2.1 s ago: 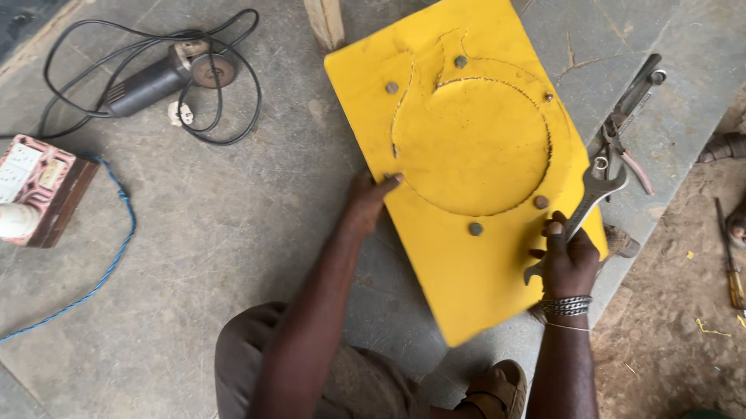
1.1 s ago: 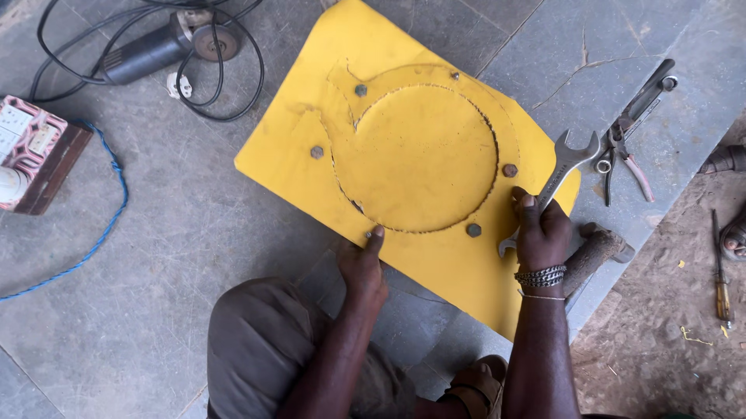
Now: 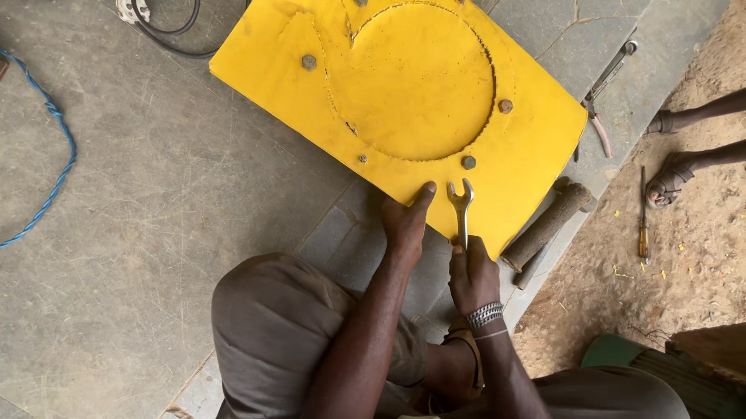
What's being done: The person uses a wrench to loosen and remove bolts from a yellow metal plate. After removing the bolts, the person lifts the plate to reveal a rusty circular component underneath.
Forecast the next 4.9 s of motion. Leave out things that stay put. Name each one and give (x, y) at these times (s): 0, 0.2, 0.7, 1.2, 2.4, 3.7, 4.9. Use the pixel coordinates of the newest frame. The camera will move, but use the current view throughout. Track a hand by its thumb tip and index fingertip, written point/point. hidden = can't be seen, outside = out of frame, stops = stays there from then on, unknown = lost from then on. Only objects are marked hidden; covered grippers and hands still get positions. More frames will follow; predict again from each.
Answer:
silver open-ended wrench: (463, 223) (489, 234) (458, 218) (489, 235) (484, 207) (470, 218) (480, 219)
left hand: (430, 188)/(420, 175) (426, 186)/(418, 175) (425, 187)/(417, 175) (426, 186)/(418, 174) (437, 186)/(418, 170) (421, 182)/(421, 173) (402, 175)/(409, 182)
right hand: (459, 245)/(459, 242) (473, 250)/(482, 226) (471, 255)/(482, 220) (473, 255)/(490, 221) (488, 245)/(496, 211) (464, 249)/(474, 218) (467, 252)/(486, 220)

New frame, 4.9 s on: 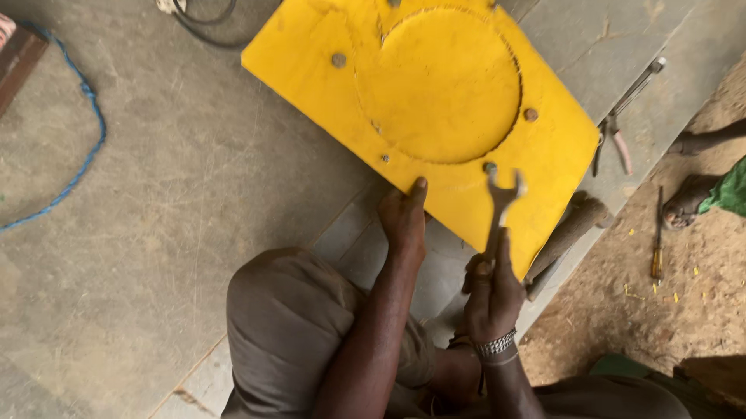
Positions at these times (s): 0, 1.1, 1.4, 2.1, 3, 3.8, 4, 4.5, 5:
silver open-ended wrench: (495, 227) (463, 242) (431, 213) (431, 219) (418, 204) (454, 224) (441, 219) (425, 215) (430, 216)
left hand: (418, 178)/(425, 185) (402, 179)/(418, 187) (396, 177)/(410, 175) (380, 172)/(395, 172) (381, 171)/(394, 170) (398, 171)/(404, 173) (399, 169)/(404, 172) (389, 168)/(396, 166) (391, 170)/(395, 167)
right hand: (480, 260)/(502, 229) (455, 258)/(463, 224) (444, 264)/(447, 224) (435, 249)/(437, 215) (430, 246)/(424, 208) (452, 257)/(457, 225) (451, 255)/(454, 221) (437, 253)/(433, 220) (442, 256)/(440, 220)

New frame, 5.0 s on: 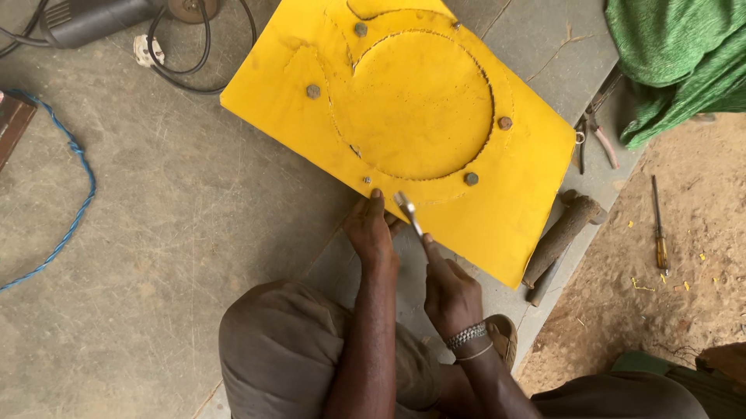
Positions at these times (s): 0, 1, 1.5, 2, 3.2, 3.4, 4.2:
silver open-ended wrench: (420, 233) (444, 238) (437, 236) (427, 235) (520, 248) (498, 233) (504, 244)
left hand: (376, 191)/(381, 187) (397, 200)/(403, 194) (394, 199)/(400, 192) (384, 198)/(395, 193) (433, 203)/(416, 187) (431, 204)/(414, 188) (372, 194)/(352, 181)
right hand: (436, 271)/(429, 235) (452, 277)/(455, 239) (447, 273)/(450, 238) (442, 274)/(442, 239) (499, 261)/(513, 232) (491, 259)/(502, 230) (505, 269)/(505, 247)

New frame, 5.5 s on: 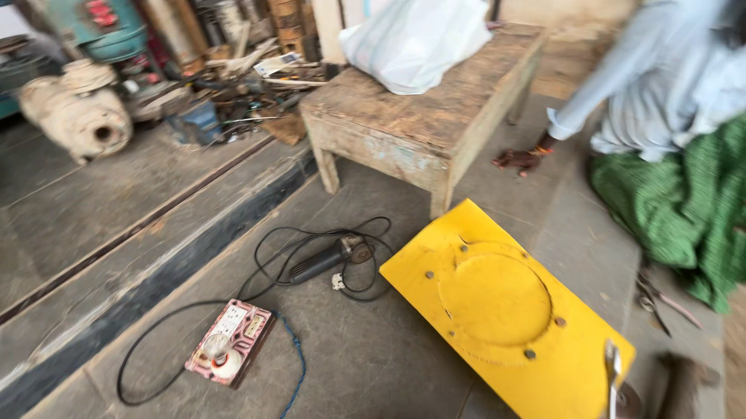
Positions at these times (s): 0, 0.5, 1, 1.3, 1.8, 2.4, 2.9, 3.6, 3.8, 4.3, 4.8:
yellow plate with bolts: (499, 308) (499, 308) (499, 308) (500, 305) (487, 317) (492, 324) (503, 331) (501, 326) (498, 326) (496, 318) (493, 315)
silver open-ended wrench: hidden outside outside outside outside (550, 413) outside (539, 399) (560, 414) stops

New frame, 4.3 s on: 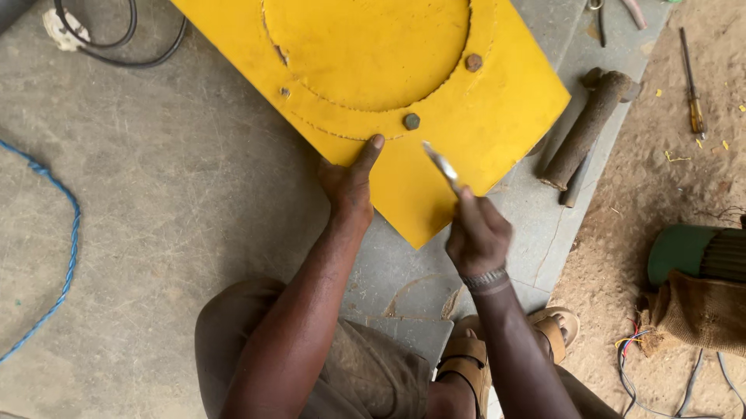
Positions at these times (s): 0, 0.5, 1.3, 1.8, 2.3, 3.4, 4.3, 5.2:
silver open-ended wrench: (456, 187) (449, 190) (492, 187) (453, 192) (456, 188) (409, 191) (475, 165) (453, 162)
left hand: (379, 141)/(352, 119) (377, 140)/(348, 120) (406, 150)/(397, 104) (406, 155)/(398, 107) (407, 154)/(398, 106) (401, 154)/(402, 104) (411, 150)/(413, 105) (408, 151)/(411, 107)
right hand: (458, 207)/(452, 175) (454, 205)/(448, 177) (471, 216)/(503, 179) (446, 226)/(467, 187) (442, 223)/(467, 187) (399, 228)/(426, 195) (471, 202)/(490, 166) (467, 200)/(480, 158)

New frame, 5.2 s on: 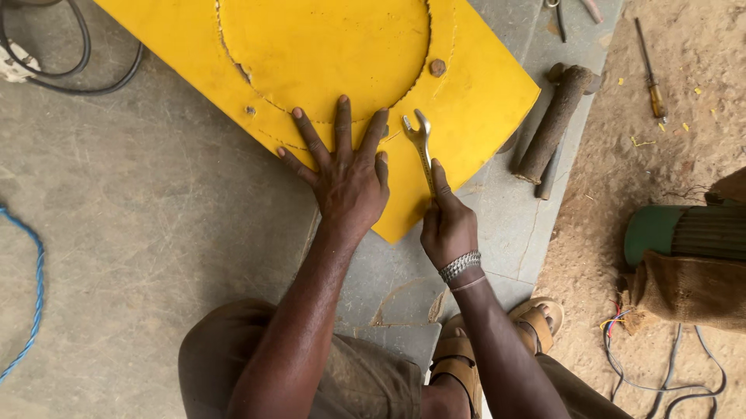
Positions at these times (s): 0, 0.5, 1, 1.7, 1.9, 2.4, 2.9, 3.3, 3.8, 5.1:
yellow plate with bolts: (326, 64) (323, 58) (319, 65) (318, 66) (320, 67) (328, 74) (333, 82) (334, 79) (324, 69) (324, 64)
silver open-ended wrench: (428, 168) (441, 161) (444, 152) (496, 146) (496, 143) (493, 153) (471, 155) (434, 169) (476, 164) (470, 108)
left hand: (383, 160)/(381, 116) (378, 162)/(379, 117) (378, 161)/(378, 117) (376, 160)/(377, 116) (377, 162)/(379, 116) (378, 163)/(379, 115) (377, 167)/(379, 116) (377, 166)/(380, 115) (379, 167)/(377, 112) (338, 161)/(325, 150)
right hand: (445, 204)/(453, 162) (445, 196)/(450, 154) (458, 185)/(472, 147) (469, 172)/(477, 131) (481, 169)/(505, 138) (477, 183)/(499, 151) (462, 184)/(482, 150) (449, 200)/(464, 163) (454, 198)/(486, 166) (444, 122)/(451, 123)

